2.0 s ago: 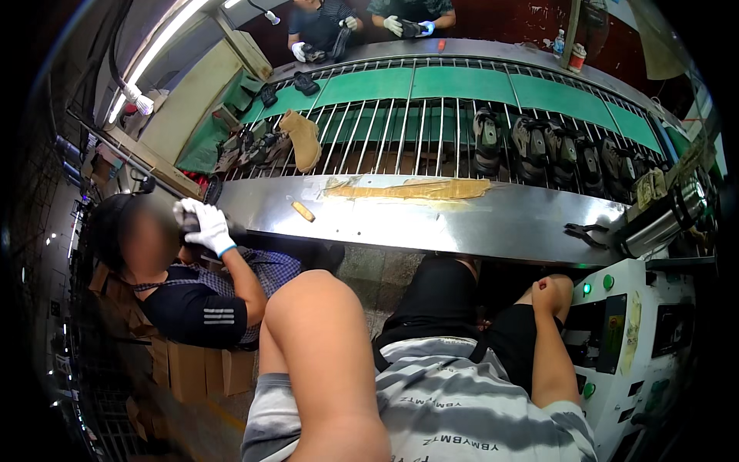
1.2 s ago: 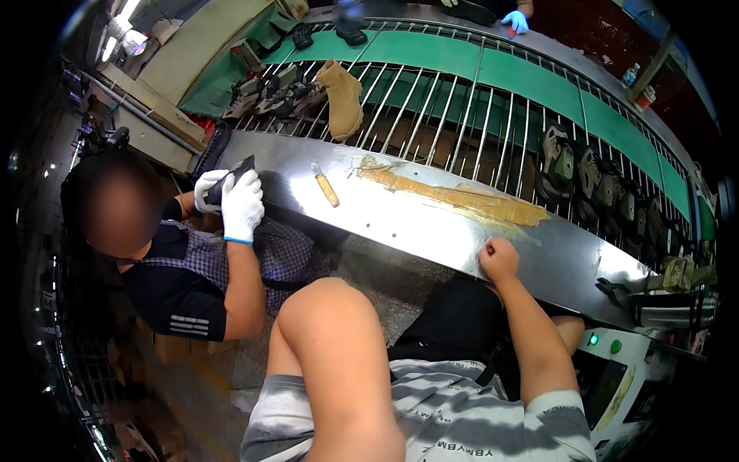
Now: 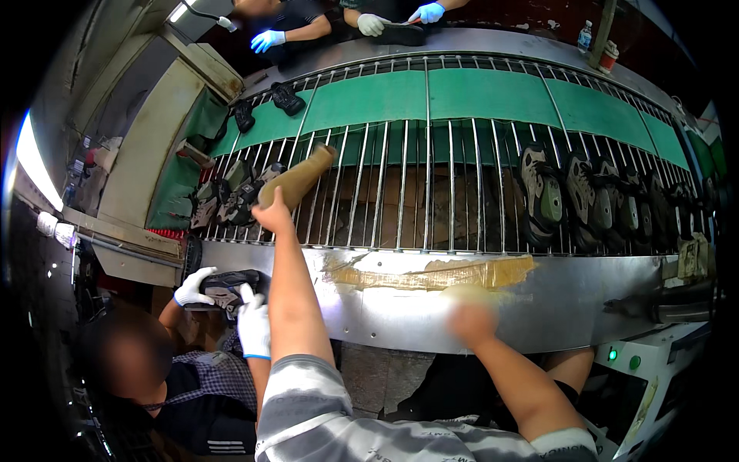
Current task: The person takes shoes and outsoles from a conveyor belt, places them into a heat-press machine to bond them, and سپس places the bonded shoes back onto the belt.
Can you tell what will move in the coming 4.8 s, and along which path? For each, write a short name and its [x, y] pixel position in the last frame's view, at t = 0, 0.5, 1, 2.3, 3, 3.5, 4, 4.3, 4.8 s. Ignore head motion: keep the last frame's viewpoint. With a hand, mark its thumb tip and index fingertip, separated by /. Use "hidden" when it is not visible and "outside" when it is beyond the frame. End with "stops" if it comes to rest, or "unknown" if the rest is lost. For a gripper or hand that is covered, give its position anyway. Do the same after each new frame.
tan suede boot: [296, 181] [437, 319] [550, 415] [682, 391] hidden hidden hidden hidden hidden
left hand: [278, 188]/[264, 203] [364, 285]/[362, 251] [558, 342]/[559, 346] [554, 310]/[545, 312] [554, 309]/[545, 311] [621, 357]/[618, 340] [611, 361]/[609, 345] [584, 375]/[585, 370] [580, 392]/[581, 389]
right hand: [455, 310]/[459, 305] [471, 300]/[460, 302] [562, 419]/[544, 410] unknown

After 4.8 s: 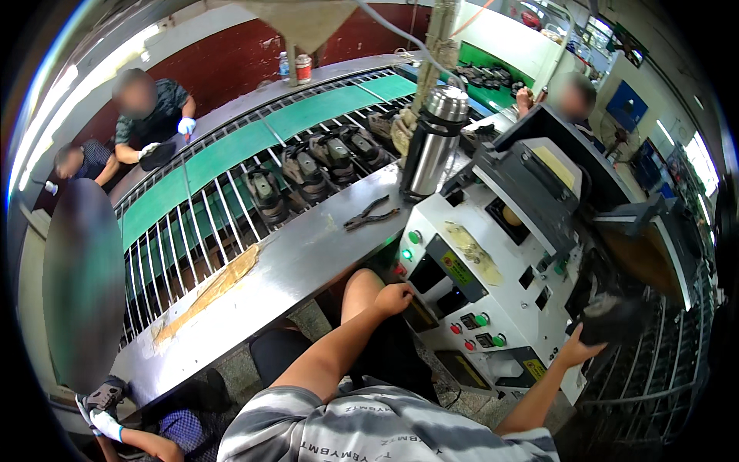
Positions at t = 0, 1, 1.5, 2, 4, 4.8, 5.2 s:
brown and black hiking shoe: [608, 310] [229, 233] [232, 207] [239, 206] stops
brown and black hiking shoe: hidden [116, 303] [116, 303] [116, 303] [153, 206] [358, 341] [584, 337]
left hand: [409, 296]/[411, 294] [214, 244]/[215, 239] [248, 215]/[230, 215] [191, 226]/[191, 234] [132, 211]/[128, 217] [350, 383]/[342, 381] [430, 353]/[431, 350]
right hand: [584, 323]/[606, 337] [350, 321]/[347, 297] [288, 299]/[289, 290] [241, 277]/[250, 278] [232, 283]/[240, 284] [395, 336]/[351, 323] [583, 360]/[591, 341]

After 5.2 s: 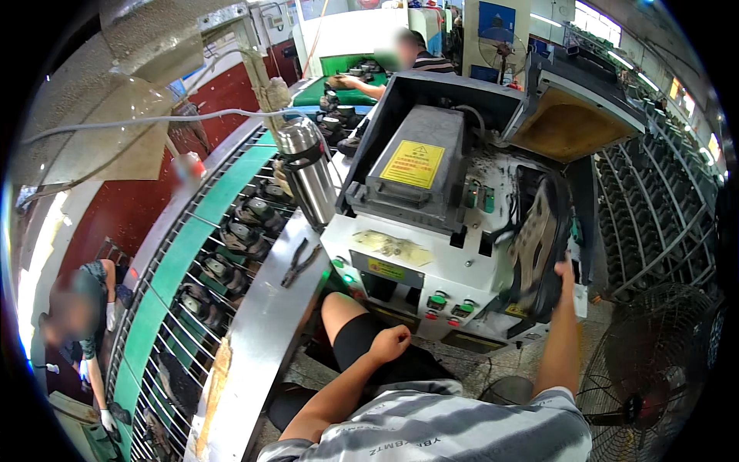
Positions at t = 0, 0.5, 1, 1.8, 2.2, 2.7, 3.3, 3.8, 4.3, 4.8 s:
tan suede boot: hidden hidden [422, 170] [422, 170] [431, 169] [448, 155] [324, 275] [210, 361] [192, 330] [199, 326]
brown and black hiking shoe: [536, 246] [547, 201] [543, 198] hidden hidden hidden hidden hidden hidden hidden
brown and black hiking shoe: [176, 382] [176, 382] [176, 382] [176, 382] [176, 382] [176, 382] [176, 382] [176, 382] [176, 382] [178, 366]
left hand: [411, 338]/[409, 335] [414, 332]/[413, 329] [433, 336]/[432, 335] [274, 364]/[281, 365] [247, 415]/[254, 414] [252, 409]/[260, 411] [308, 323]/[316, 300] [209, 380]/[206, 372] [208, 338]/[189, 338] [192, 378]/[174, 382]
right hand: [552, 265]/[552, 244] [550, 187]/[568, 176] [562, 271]/[566, 270] [411, 292]/[403, 285] [422, 155]/[447, 144] [436, 132]/[449, 129] [342, 286]/[344, 255] [328, 317]/[329, 315] [338, 308]/[342, 308] [331, 314]/[332, 312]

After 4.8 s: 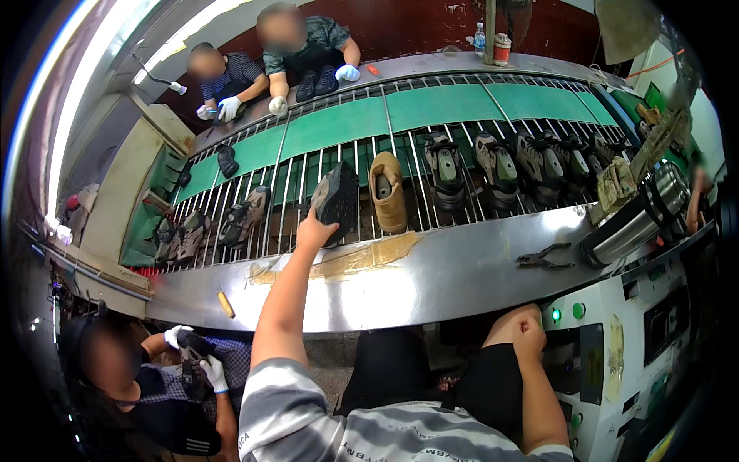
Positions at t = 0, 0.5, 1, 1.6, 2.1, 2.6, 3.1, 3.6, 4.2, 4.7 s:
brown and black hiking shoe: hidden hidden hidden hidden hidden hidden hidden [652, 439] hidden [614, 406]
brown and black hiking shoe: [334, 202] [350, 363] [520, 387] [691, 332] [669, 320] [676, 320] [676, 320] hidden hidden hidden
left hand: [336, 224]/[312, 207] [319, 346]/[327, 312] [404, 277]/[408, 280] [421, 291]/[421, 294] [420, 292]/[420, 295] [519, 308]/[513, 290] [588, 401]/[611, 355] unknown
right hand: [517, 324]/[520, 323] [391, 368]/[374, 317] [554, 390]/[535, 351] unknown

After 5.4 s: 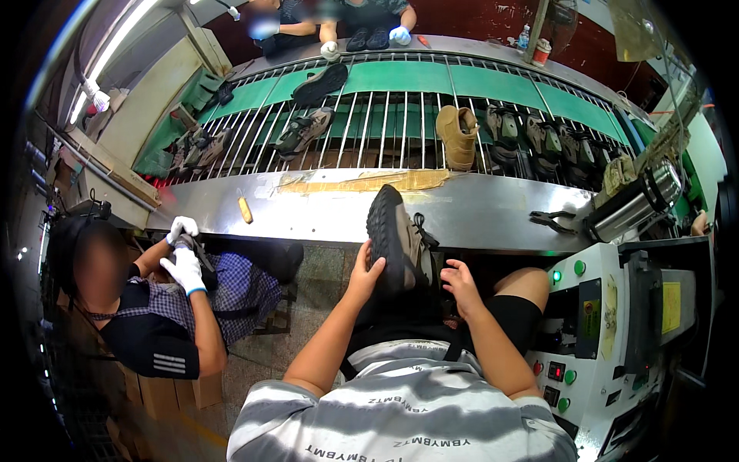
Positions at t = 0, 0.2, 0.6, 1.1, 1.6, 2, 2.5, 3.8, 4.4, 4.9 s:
brown and black hiking shoe: [398, 243] [396, 246] [404, 214] [410, 209] [409, 156] [419, 130] [422, 131] [424, 130] [445, 137] [445, 137]
brown and black hiking shoe: [320, 84] [320, 84] [320, 84] [320, 84] [320, 84] [320, 84] [320, 84] [320, 84] [320, 84] [340, 76]
gray cable: [676, 126] [676, 126] [676, 126] [676, 126] [587, 137] [693, 160] [695, 124] [659, 61] stops
left hand: [384, 260]/[366, 243] [392, 270]/[366, 244] [378, 221]/[402, 219] [415, 255]/[383, 223] [426, 184]/[397, 166] [428, 158]/[406, 136] [431, 158]/[408, 135] [432, 159]/[413, 136] [373, 143]/[371, 140] [329, 98]/[327, 83]
right hand: [445, 271]/[447, 261] [425, 276]/[424, 266] [408, 266]/[430, 223] [458, 268]/[471, 252] [564, 224]/[562, 238] [665, 203]/[663, 219] [680, 163]/[683, 172] [540, 241]/[539, 236] [413, 189]/[418, 187] [415, 189]/[420, 188]

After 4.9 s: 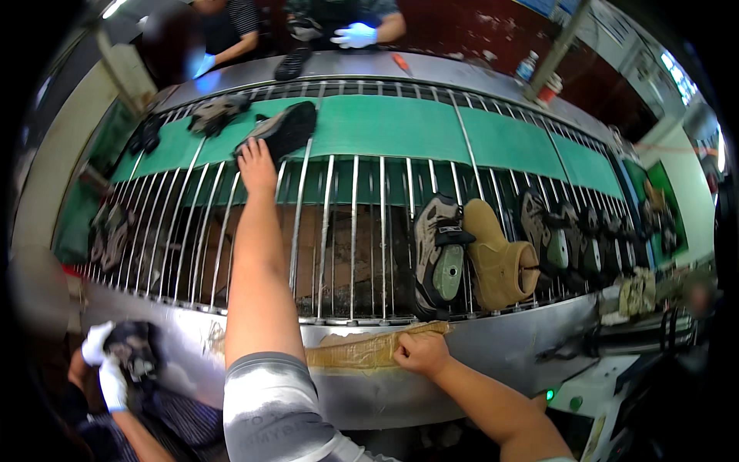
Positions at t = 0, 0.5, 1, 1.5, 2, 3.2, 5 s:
brown and black hiking shoe: [279, 132] [297, 128] [268, 255] outside hidden outside hidden
left hand: [263, 164]/[259, 139] [273, 161]/[275, 130] [230, 241]/[234, 242] outside/[336, 440] outside outside [450, 380]/[444, 378]
right hand: [401, 346]/[409, 347] [400, 345]/[407, 346] [393, 333]/[394, 314] [406, 396]/[413, 374] outside outside [649, 394]/[657, 404]

